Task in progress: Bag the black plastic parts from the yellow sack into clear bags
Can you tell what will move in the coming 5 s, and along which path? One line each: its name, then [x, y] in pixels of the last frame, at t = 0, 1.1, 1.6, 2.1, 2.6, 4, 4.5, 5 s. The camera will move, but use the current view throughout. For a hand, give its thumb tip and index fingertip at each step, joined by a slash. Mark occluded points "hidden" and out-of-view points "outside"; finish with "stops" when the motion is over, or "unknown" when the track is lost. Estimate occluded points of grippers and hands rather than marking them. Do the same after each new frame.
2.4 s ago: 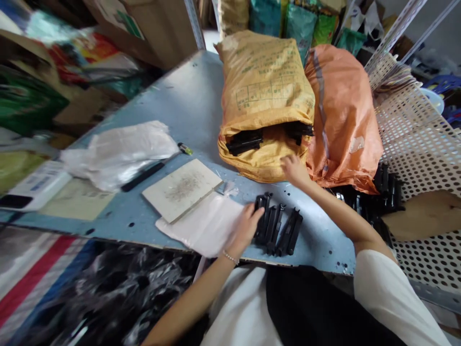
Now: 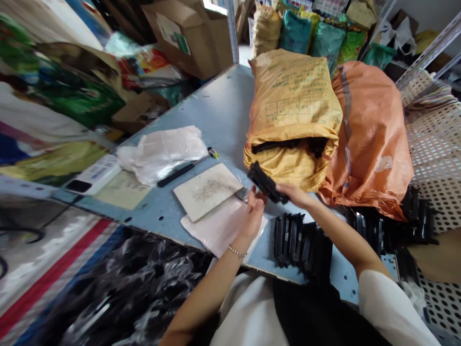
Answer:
black plastic part: [267, 184] [268, 236] [255, 290] [276, 242] [274, 247] [262, 237] [225, 250] [164, 311]
clear plastic bag: hidden hidden hidden [229, 232] [232, 235] [245, 229] [226, 243] [165, 309]
left hand: [263, 200]/[263, 189] [277, 228]/[274, 226] [270, 255]/[273, 268] [245, 237]/[239, 239] [237, 238]/[236, 226] [233, 254]/[239, 243] [224, 300]/[235, 278] [189, 296]/[187, 306]
right hand: [275, 185]/[272, 193] [303, 249]/[305, 243] [288, 274]/[277, 261] [286, 257]/[281, 261] [278, 265]/[276, 273] [261, 255]/[257, 256] [246, 278]/[239, 279] [283, 220]/[277, 216]

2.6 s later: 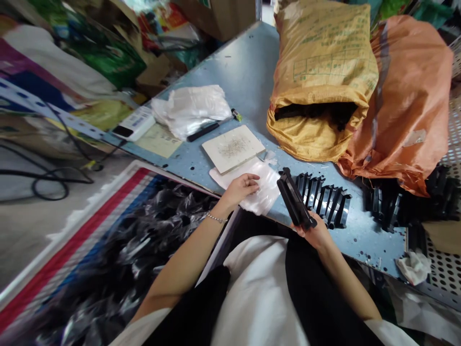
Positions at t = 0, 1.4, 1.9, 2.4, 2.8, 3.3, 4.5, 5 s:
black plastic part: [316, 195] [316, 195] [316, 195] [316, 195] [316, 195] [316, 195] [316, 201] [302, 186]
black plastic part: [303, 188] [303, 188] [303, 188] [298, 196] [292, 193] [271, 202] [157, 204] hidden
black plastic part: [295, 200] [284, 191] [253, 195] [198, 241] hidden hidden hidden hidden
clear plastic bag: [256, 187] [270, 181] [253, 191] [198, 241] hidden hidden hidden hidden
clear plastic bag: hidden hidden hidden [252, 184] [257, 186] [257, 193] [158, 202] hidden
left hand: [262, 188]/[259, 180] [259, 199]/[268, 186] [252, 231]/[262, 216] [216, 234]/[214, 242] [266, 188]/[263, 191] [250, 184]/[259, 179] [187, 202]/[187, 201] [262, 186]/[260, 191]
right hand: [299, 214]/[295, 221] [283, 205]/[279, 206] [269, 220]/[263, 221] [302, 183]/[295, 180] [312, 192]/[309, 187] [278, 215]/[274, 216] [319, 188]/[311, 185] [309, 199]/[306, 199]

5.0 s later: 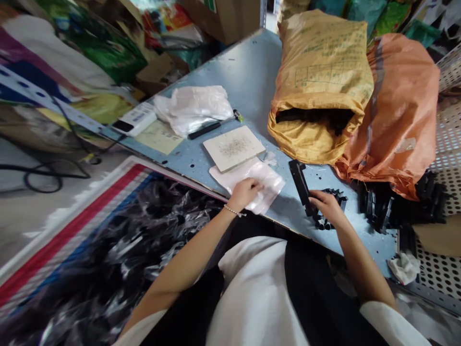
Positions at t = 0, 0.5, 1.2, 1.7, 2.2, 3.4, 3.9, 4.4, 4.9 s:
black plastic part: [326, 212] [326, 212] [326, 212] [326, 212] [319, 207] [272, 193] [266, 195] [262, 195] hidden
black plastic part: [301, 186] [273, 201] [272, 191] [175, 202] hidden hidden hidden hidden hidden
clear plastic bag: [256, 185] [256, 195] [275, 186] [178, 199] hidden hidden hidden hidden hidden
clear plastic bag: hidden hidden hidden [252, 186] [254, 183] [268, 185] [264, 188] [264, 191] hidden
left hand: [261, 186]/[259, 190] [250, 183]/[257, 181] [267, 216]/[277, 204] [198, 216]/[198, 214] [263, 195]/[264, 196] [263, 210]/[275, 197] [262, 209]/[279, 196] [271, 229]/[283, 212] unknown
right hand: [307, 199]/[304, 199] [280, 213]/[274, 216] [280, 205]/[279, 208] [293, 215]/[288, 208] [323, 195]/[316, 190] [279, 208]/[278, 201] [277, 210]/[277, 205] [273, 215]/[271, 213] [331, 201]/[327, 197]

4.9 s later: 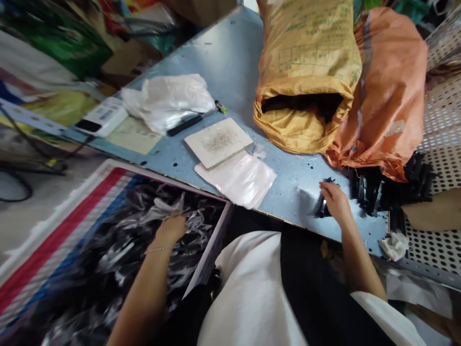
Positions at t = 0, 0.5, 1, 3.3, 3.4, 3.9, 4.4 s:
yellow woven sack: [308, 69] [308, 69] [308, 69] [308, 69] [308, 69] [316, 65] [309, 81]
black plastic part: [326, 198] [323, 201] [260, 190] hidden hidden hidden hidden
clear plastic bag: [241, 179] [243, 179] [245, 188] hidden hidden hidden hidden
right hand: [323, 190]/[319, 186] [327, 209]/[330, 209] [271, 200]/[264, 207] [278, 201]/[275, 200] [285, 194]/[281, 193] [327, 126]/[336, 112] [350, 88]/[346, 85]

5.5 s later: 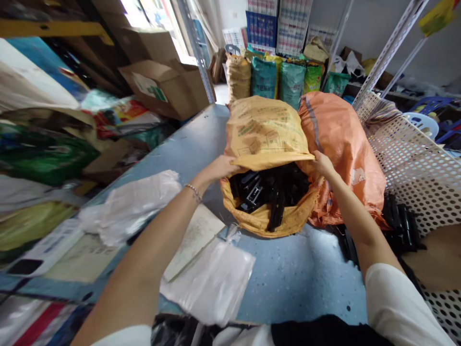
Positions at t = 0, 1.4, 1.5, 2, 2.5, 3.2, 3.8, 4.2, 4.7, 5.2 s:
black plastic part: [276, 209] [275, 299] [271, 299] [269, 306] [259, 286] [298, 342] stops
black plastic part: hidden hidden hidden hidden hidden hidden [258, 290] [278, 294] [273, 338] [273, 338]
black plastic part: hidden hidden hidden hidden hidden hidden hidden hidden [266, 246] [265, 270]
left hand: [239, 165]/[238, 167] [282, 285]/[279, 276] [279, 280]/[276, 272] [277, 296]/[270, 270] [266, 263]/[256, 249] unknown
right hand: [309, 159]/[310, 157] [288, 262]/[286, 275] [287, 262]/[283, 278] [274, 299]/[278, 318] [270, 275]/[275, 290] [254, 252]/[260, 244] [260, 310]/[270, 301] [281, 205]/[289, 196] [272, 277]/[265, 263] [280, 252]/[277, 262]

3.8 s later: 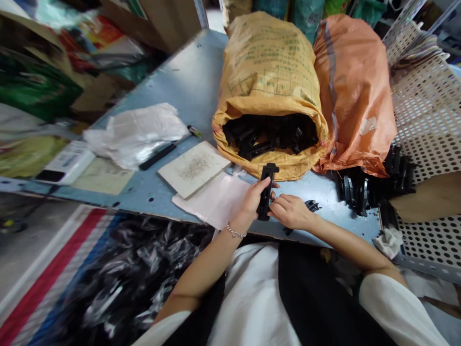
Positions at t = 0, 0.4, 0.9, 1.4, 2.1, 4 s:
black plastic part: [267, 191] [281, 207] [280, 217] stops
black plastic part: hidden hidden [273, 172] [272, 185] [276, 207] [288, 203]
left hand: [269, 177]/[272, 182] [281, 196]/[280, 189] [275, 162]/[278, 169] [278, 185]/[273, 178] [272, 198]/[273, 187] [264, 190]/[261, 190]
right hand: [266, 215]/[273, 215] [287, 143]/[296, 137] [276, 197]/[270, 187] [285, 174]/[281, 187] [292, 147]/[300, 145] [281, 189]/[281, 193]

